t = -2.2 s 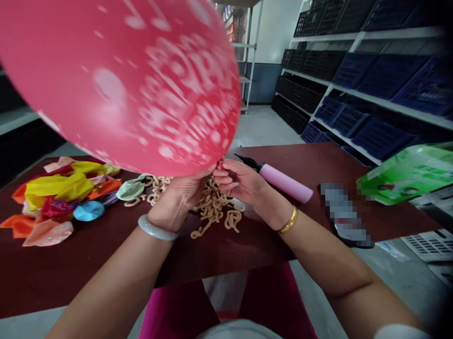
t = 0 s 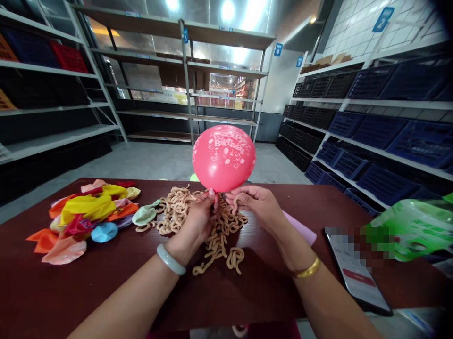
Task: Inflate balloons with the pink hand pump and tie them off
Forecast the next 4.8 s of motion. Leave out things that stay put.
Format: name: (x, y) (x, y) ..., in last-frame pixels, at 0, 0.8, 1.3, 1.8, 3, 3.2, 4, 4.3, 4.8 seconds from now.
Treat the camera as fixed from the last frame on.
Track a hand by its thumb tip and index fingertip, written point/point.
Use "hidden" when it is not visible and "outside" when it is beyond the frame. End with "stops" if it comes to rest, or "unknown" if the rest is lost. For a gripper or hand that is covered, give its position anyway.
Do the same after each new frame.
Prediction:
pink Happy Birthday balloon: (224, 158) (232, 169) (238, 166) (289, 180) (227, 148) (214, 156) (243, 170) (229, 171) (224, 168)
short piece of beige cord: (233, 205) (227, 212) (213, 219) (218, 227) (221, 216) (216, 226) (216, 226) (221, 214) (225, 211)
left hand: (218, 191)/(216, 202) (233, 203)/(229, 205) unknown
right hand: (239, 195)/(233, 192) (230, 203)/(226, 202) (238, 191)/(228, 196) (228, 213)/(218, 206) (233, 193)/(234, 193) (223, 200)/(223, 198) (222, 209)/(212, 207) (226, 204)/(218, 204) (226, 206)/(226, 206)

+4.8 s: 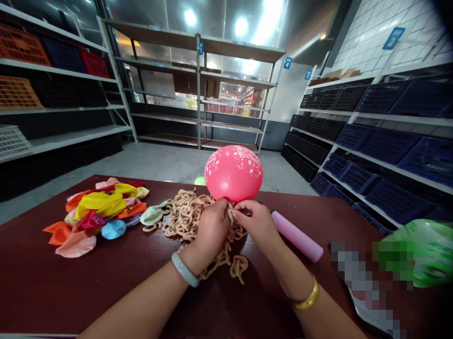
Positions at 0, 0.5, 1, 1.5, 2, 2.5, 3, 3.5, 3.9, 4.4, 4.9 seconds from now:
pink Happy Birthday balloon: (234, 174) (234, 170) (250, 172) (240, 171) (230, 166) (234, 166) (229, 169) (238, 165) (236, 171) (231, 166) (231, 164)
left hand: (232, 211)/(232, 214) (228, 210)/(230, 213) (233, 204)/(235, 208) (230, 203)/(231, 209) (231, 205)/(234, 208) (229, 203)/(232, 207) (230, 205)/(232, 210) (229, 206)/(233, 205) (230, 208)/(233, 209) (230, 202)/(233, 203) (230, 203)/(233, 205)
right hand: (233, 212)/(233, 212) (235, 210)/(234, 211) (239, 205)/(237, 210) (237, 206)/(234, 206) (239, 206)/(238, 208) (238, 204)/(233, 207) (238, 205)/(235, 207) (238, 205)/(232, 204) (237, 206)/(232, 205) (242, 203)/(239, 206) (240, 200)/(238, 201)

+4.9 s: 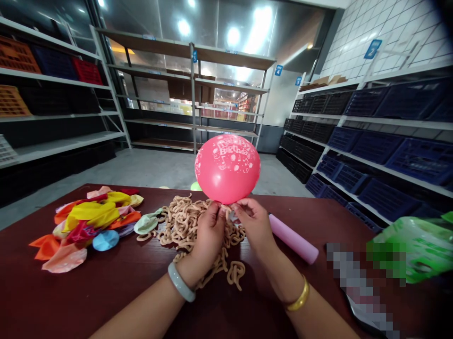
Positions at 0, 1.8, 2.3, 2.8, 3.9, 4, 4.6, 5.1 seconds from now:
pink Happy Birthday balloon: (227, 169) (221, 162) (226, 180) stops
pale green balloon: (146, 223) (146, 223) (140, 226) (162, 199) (172, 190) (172, 192) (173, 194) (175, 196)
pink hand pump: (291, 236) hidden hidden hidden (281, 232) (281, 230) (231, 206) (233, 213)
short piece of beige cord: (228, 216) (226, 182) hidden hidden hidden hidden hidden hidden
left hand: (226, 209)/(229, 210) (214, 205)/(217, 202) (198, 206)/(199, 197) (192, 200)/(193, 195) (189, 186)/(191, 184) (189, 185)/(189, 181) (177, 185)/(183, 179) (187, 184)/(192, 185)
right hand: (235, 205)/(233, 206) (225, 173)/(225, 176) (195, 193)/(189, 188) (166, 187)/(172, 191) (264, 227)/(271, 214) (274, 235)/(280, 224) (226, 213)/(236, 203) (230, 221)/(240, 213)

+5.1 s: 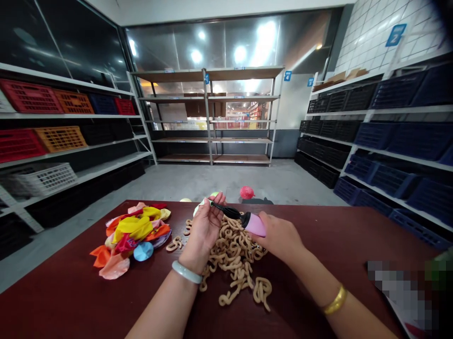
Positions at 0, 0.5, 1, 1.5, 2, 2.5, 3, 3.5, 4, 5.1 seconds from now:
pale green balloon: (199, 209) (205, 208) (204, 207) (207, 206) (215, 206) (212, 205) (204, 207) (211, 211) (209, 211) (165, 199)
left hand: (209, 198)/(214, 199) (217, 201)/(223, 200) (219, 202)/(221, 200) (223, 205)/(219, 206) (230, 206)/(230, 203) (226, 205)/(228, 202) (228, 206)/(221, 197) (233, 209)/(229, 200) (227, 207)/(230, 205) (190, 198)/(193, 203)

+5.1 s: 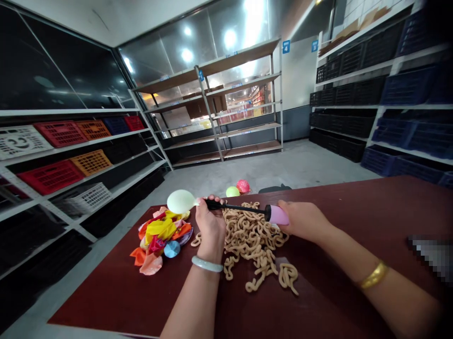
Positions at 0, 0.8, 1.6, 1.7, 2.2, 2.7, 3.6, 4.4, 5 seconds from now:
pale green balloon: (180, 201) (186, 201) (206, 199) (205, 198) (178, 205) (197, 194) (201, 198) (203, 202) (171, 204)
pink hand pump: (276, 215) (268, 219) (267, 223) (266, 221) (273, 219) (265, 224) (266, 225) (269, 224) (273, 224)
left hand: (202, 196)/(206, 200) (211, 195)/(211, 198) (236, 200)/(238, 205) (231, 198)/(232, 203) (208, 197)/(210, 202) (227, 198)/(227, 204) (237, 201)/(237, 207) (238, 203)/(239, 209) (200, 197)/(205, 204)
right hand: (278, 223)/(282, 213) (271, 229)/(268, 213) (266, 233)/(271, 221) (265, 232)/(270, 219) (278, 228)/(278, 217) (265, 232)/(272, 221) (267, 234)/(272, 225) (270, 234)/(275, 224) (275, 234)/(278, 221)

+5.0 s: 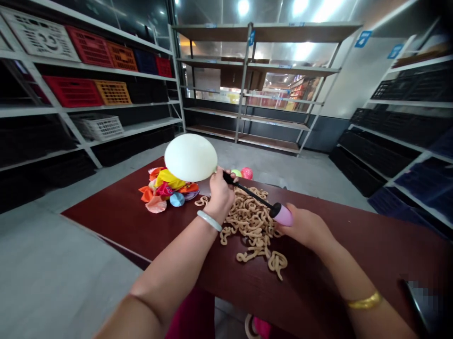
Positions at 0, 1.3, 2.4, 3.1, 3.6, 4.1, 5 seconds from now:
pale green balloon: (191, 157) (231, 163) (228, 157) (181, 136) (212, 157) (180, 144) (179, 151)
left hand: (220, 163)/(222, 171) (256, 183)/(255, 188) (260, 182)/(256, 187) (227, 159)/(224, 165) (261, 179)/(259, 186) (224, 161)/(221, 167) (228, 161)/(224, 166)

